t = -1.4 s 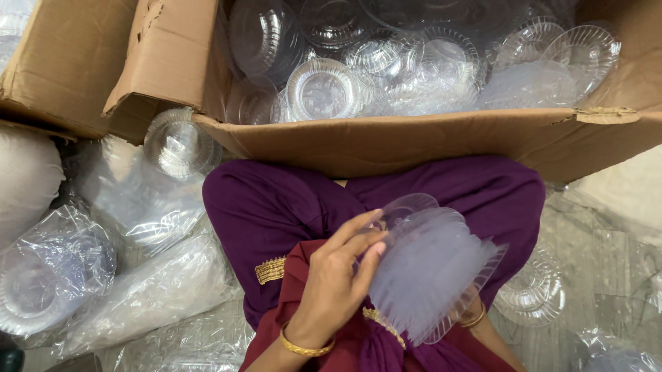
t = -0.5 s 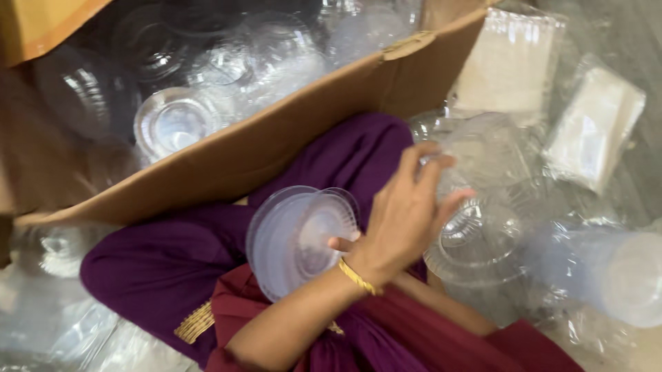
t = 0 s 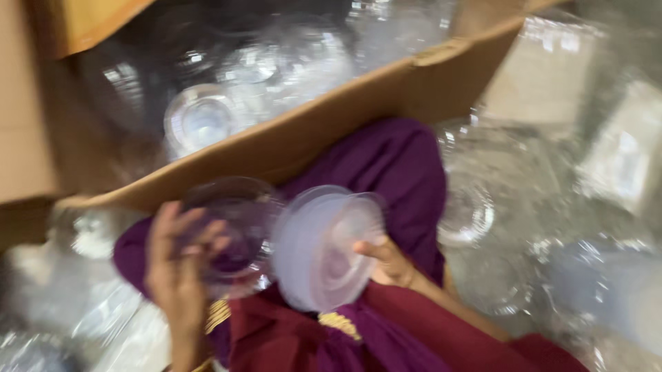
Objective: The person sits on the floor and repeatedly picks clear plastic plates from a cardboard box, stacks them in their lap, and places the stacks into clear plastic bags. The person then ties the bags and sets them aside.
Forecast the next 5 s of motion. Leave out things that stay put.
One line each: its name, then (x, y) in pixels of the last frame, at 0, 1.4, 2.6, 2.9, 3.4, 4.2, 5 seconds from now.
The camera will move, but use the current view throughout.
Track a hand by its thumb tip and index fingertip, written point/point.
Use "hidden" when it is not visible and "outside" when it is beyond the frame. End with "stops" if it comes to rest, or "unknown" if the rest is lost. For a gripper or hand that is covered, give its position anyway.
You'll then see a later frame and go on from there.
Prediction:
stack of clear plastic plates: (327, 248) (334, 232) (323, 228) (318, 230) (312, 233) (297, 237) (303, 227)
clear plastic bag: hidden hidden hidden hidden hidden (545, 78) (323, 228)
left hand: (182, 236)/(164, 199) (307, 236)/(290, 197) (295, 221)/(284, 182) (291, 221)/(286, 182) (289, 218)/(282, 184) (268, 214)/(268, 187) (244, 225)/(261, 214)
right hand: (359, 247)/(341, 224) (243, 24)/outside (339, 31)/(346, 1) outside (352, 194)/(350, 172) (508, 103)/(506, 103) (384, 167)/(393, 132)

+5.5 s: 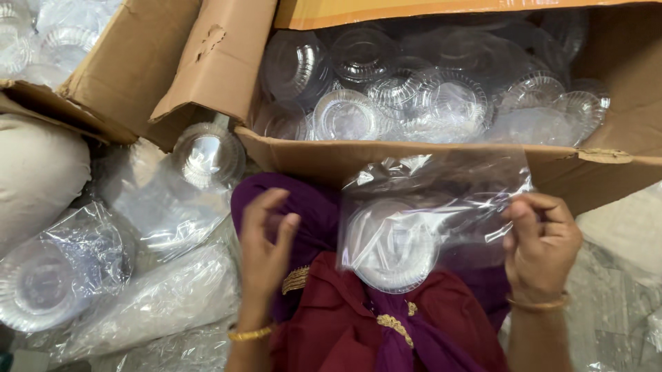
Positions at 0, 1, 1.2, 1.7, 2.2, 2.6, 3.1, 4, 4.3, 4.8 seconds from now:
stack of clear plastic plates: (393, 245) (393, 245) (393, 245) (393, 245) (393, 245) (393, 245) (388, 249) (532, 257) (523, 269) (540, 297)
clear plastic bag: (434, 212) (499, 293) (346, 254) (323, 234) (297, 240) (305, 230) (304, 220) (472, 218) (462, 227) (478, 205)
left hand: (309, 221)/(299, 193) (368, 208)/(365, 183) (337, 241)/(345, 217) (290, 233)/(299, 218) (394, 276)/(376, 253) (332, 266)/(343, 251) (321, 239)/(282, 201) (486, 259)/(494, 212) (465, 263)/(481, 227) (511, 265)/(501, 204)
right hand: (510, 215)/(505, 221) (537, 280)/(524, 275) (392, 258)/(383, 259) (420, 243)/(405, 238) (387, 258)/(391, 273) (387, 281)/(401, 297) (393, 239)/(397, 206) (530, 282)/(578, 256) (513, 289)/(561, 270) (539, 322)/(557, 305)

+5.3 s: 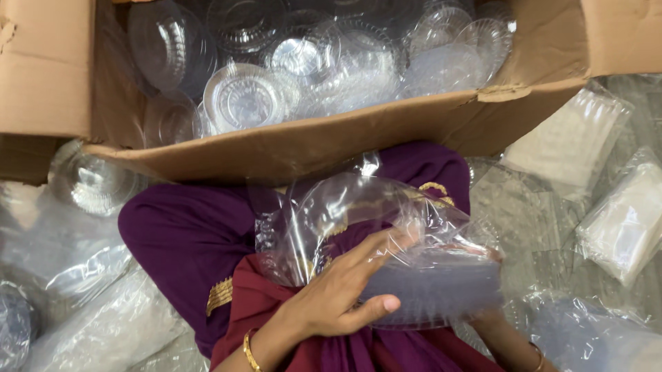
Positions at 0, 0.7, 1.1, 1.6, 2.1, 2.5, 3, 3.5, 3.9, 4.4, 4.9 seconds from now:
stack of clear plastic plates: (434, 290) (409, 289) (409, 290) (403, 271) (417, 260) (417, 263) (386, 245) (383, 244) (374, 250) (376, 248) (378, 248)
clear plastic plate: hidden hidden hidden hidden hidden hidden hidden hidden (482, 38) (475, 46) (412, 248)
clear plastic bag: (378, 222) (375, 241) (381, 238) (341, 223) (336, 218) (333, 218) (318, 213) (315, 212) (326, 207) stops
left hand: (394, 304)/(407, 237) (379, 293)/(390, 251) (379, 285)/(388, 245) (368, 231)/(359, 208) (374, 237)/(352, 202) (388, 240)/(356, 204) (361, 230)/(343, 202) (347, 223)/(343, 203) (353, 246)/(336, 211) (352, 244)/(341, 209) (347, 233)/(340, 205)
right hand: (443, 286)/(457, 247) (431, 316)/(450, 282) (433, 322)/(444, 295) (424, 341)/(442, 303) (481, 312)/(473, 283) (461, 303)/(462, 277) (576, 294)/(578, 280) (526, 262)/(524, 235) (392, 246)/(406, 190) (485, 17)/(491, 1) (447, 234)/(450, 222)

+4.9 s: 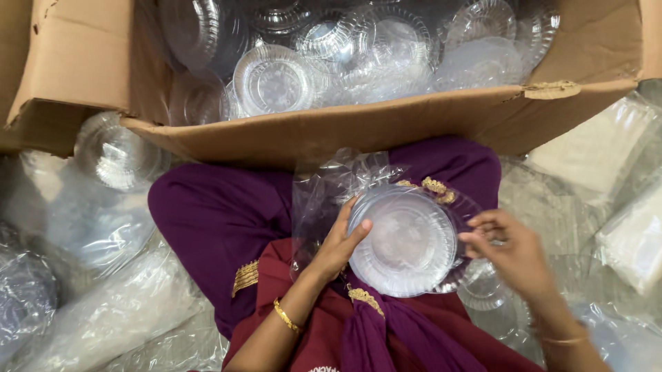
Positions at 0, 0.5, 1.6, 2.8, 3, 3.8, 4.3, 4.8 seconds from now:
stack of clear plastic plates: (401, 241) (402, 240) (422, 265) (426, 286) (421, 285) (430, 259) (408, 252) (428, 274)
clear plastic bag: (346, 196) (345, 198) (398, 214) (400, 231) (393, 225) (362, 219) (361, 199) (382, 209)
left hand: (371, 224)/(362, 196) (381, 239)/(359, 196) (383, 260)/(387, 228) (380, 278)/(393, 244) (385, 267)/(389, 232) (390, 237)/(370, 207) (378, 231)/(361, 197) (407, 258)/(403, 206)
right hand: (471, 232)/(474, 220) (427, 233)/(452, 209) (434, 283)/(458, 250) (431, 319)/(466, 298) (426, 334)/(452, 314) (493, 321)/(507, 299) (463, 260)/(457, 239) (460, 260)/(458, 224)

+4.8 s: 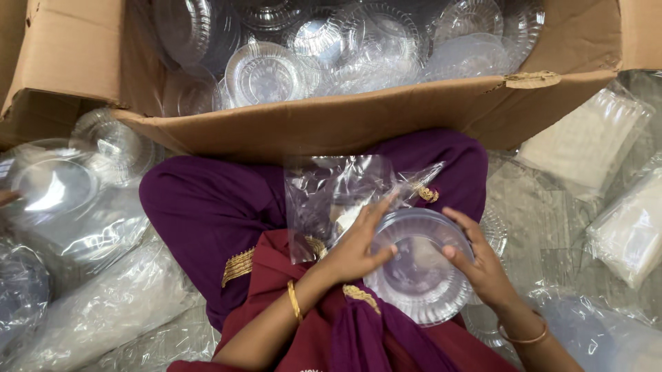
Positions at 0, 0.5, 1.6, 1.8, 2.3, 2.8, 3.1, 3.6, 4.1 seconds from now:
stack of clear plastic plates: (419, 266) (419, 275) (392, 299) (424, 280) (446, 250) (433, 251) (429, 253) (435, 237) (448, 208)
clear plastic bag: (372, 202) (375, 210) (366, 185) (358, 172) (382, 163) (399, 173) (417, 166) (429, 179) (446, 169)
left hand: (398, 249)/(394, 198) (400, 263)/(410, 215) (373, 190)/(370, 170) (385, 189)/(377, 165) (391, 199)/(414, 168) (411, 221)/(453, 194) (415, 225)/(446, 210) (378, 230)/(378, 223) (397, 242)/(398, 233)
right hand: (450, 250)/(449, 216) (437, 275)/(438, 241) (420, 291)/(405, 263) (450, 272)/(445, 237) (463, 248)/(477, 203) (444, 250)/(465, 200) (442, 252)/(455, 212) (450, 238)/(459, 216) (469, 217)/(468, 201)

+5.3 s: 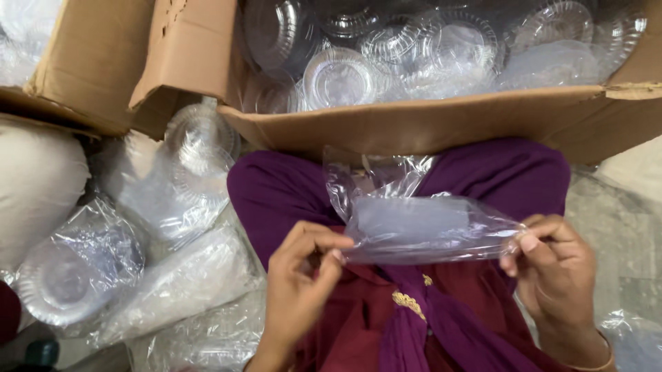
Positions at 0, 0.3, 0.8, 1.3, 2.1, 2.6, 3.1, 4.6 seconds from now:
stack of clear plastic plates: (412, 223) (404, 220) (413, 209) (409, 208) outside outside outside hidden
clear plastic bag: (426, 231) (417, 228) (419, 216) (424, 215) outside outside outside hidden
clear plastic bag: (372, 178) (372, 178) (372, 178) (372, 178) (372, 178) (375, 186) (353, 190) (360, 192)
left hand: (335, 239)/(344, 231) (361, 243)/(365, 221) (402, 233)/(428, 210) (418, 221)/(426, 216) (422, 207)/(434, 198) (378, 193)/(387, 188) (370, 200)/(376, 181) (329, 195)/(338, 196)
right hand: (513, 233)/(513, 242) (498, 234)/(497, 240) (489, 231)/(486, 231) (510, 218)/(519, 202) outside outside outside (547, 144)/(537, 129)

